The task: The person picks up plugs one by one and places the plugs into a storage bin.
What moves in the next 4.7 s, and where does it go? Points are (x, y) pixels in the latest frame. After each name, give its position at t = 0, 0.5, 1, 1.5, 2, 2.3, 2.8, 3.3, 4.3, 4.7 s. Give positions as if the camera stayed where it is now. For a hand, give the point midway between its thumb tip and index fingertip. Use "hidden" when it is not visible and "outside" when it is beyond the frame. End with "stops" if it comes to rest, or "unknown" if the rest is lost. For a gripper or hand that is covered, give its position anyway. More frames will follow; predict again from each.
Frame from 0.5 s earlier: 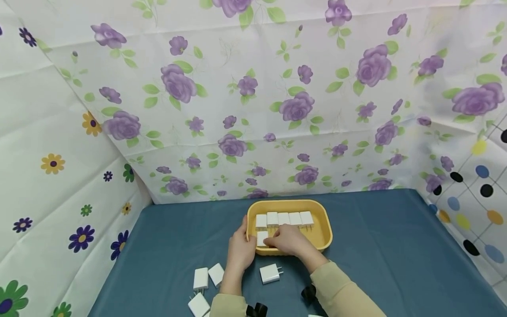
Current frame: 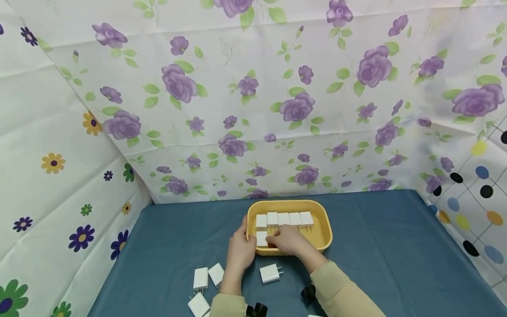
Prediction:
white charger plug: (314, 315) (314, 315) (314, 315) (314, 315) (314, 315) (314, 315) (314, 315) (314, 315) outside outside
right hand: (266, 242) (266, 242) (266, 242) (265, 239) (265, 231) (271, 230) (290, 256) (302, 296) (298, 315) (295, 315)

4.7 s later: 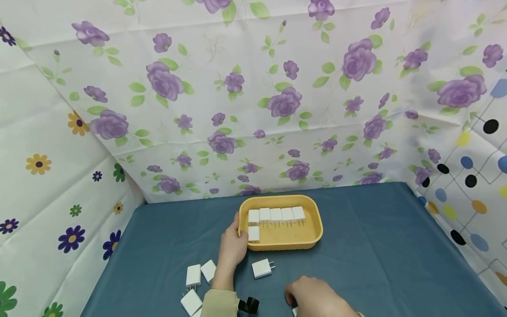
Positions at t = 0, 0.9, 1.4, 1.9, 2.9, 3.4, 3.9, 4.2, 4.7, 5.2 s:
white charger plug: (295, 312) (298, 302) (300, 297) (300, 297) (296, 283) (281, 251) (271, 221) (269, 226) (268, 230) (266, 234)
right hand: (286, 309) (289, 302) (292, 299) (294, 298) (287, 281) (274, 242) (265, 216) (263, 221) (262, 226) (261, 229)

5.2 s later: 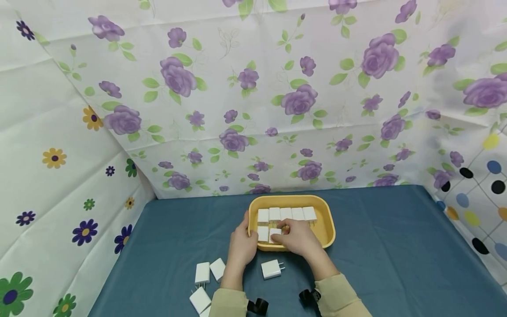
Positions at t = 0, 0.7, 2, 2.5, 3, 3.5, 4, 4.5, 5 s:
right hand: (271, 229) (274, 230) (269, 226) (272, 235) (268, 259) (263, 270) (261, 271) (264, 273) (265, 276)

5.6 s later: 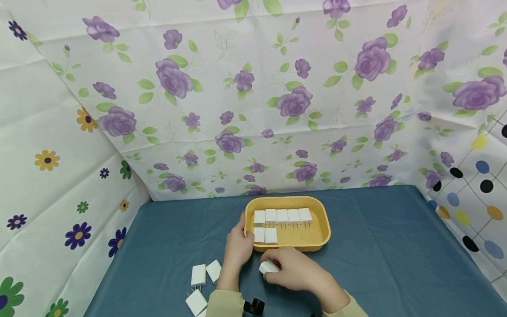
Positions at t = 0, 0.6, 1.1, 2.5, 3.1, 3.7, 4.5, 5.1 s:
white charger plug: (269, 268) (277, 235) (285, 228) (280, 231) (282, 233) stops
right hand: (258, 267) (267, 230) (276, 223) (274, 227) (276, 230) (277, 230) (288, 216) (320, 216)

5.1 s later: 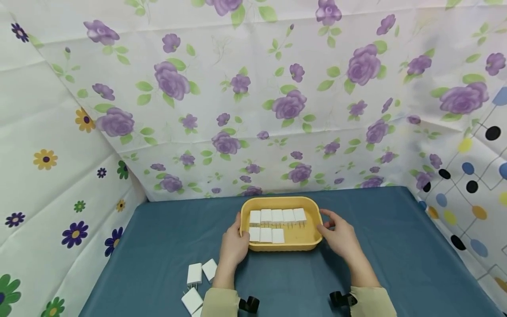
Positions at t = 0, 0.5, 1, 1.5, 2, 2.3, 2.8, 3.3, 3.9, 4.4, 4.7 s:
white charger plug: (210, 269) (210, 269) (210, 269) (210, 269) (212, 269) (214, 268) (215, 268) (215, 265) (214, 260) (241, 245) (259, 239)
left hand: (239, 219) (238, 218) (211, 228) (201, 247) (211, 256) (216, 264) (219, 266) (218, 262) (219, 256) (244, 240) (263, 234)

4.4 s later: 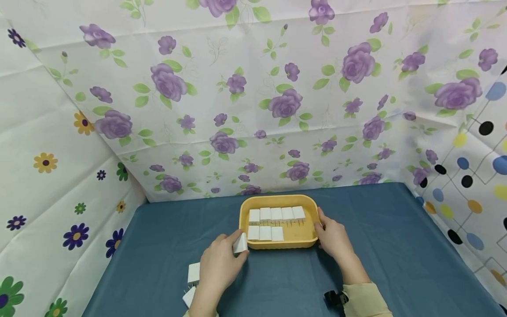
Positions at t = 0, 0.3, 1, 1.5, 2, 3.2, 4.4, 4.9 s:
white charger plug: (240, 243) (258, 237) (290, 226) (294, 229) (293, 230) stops
left hand: (243, 239) (262, 232) (292, 222) (295, 229) (291, 229) (201, 235) (199, 269) (201, 265)

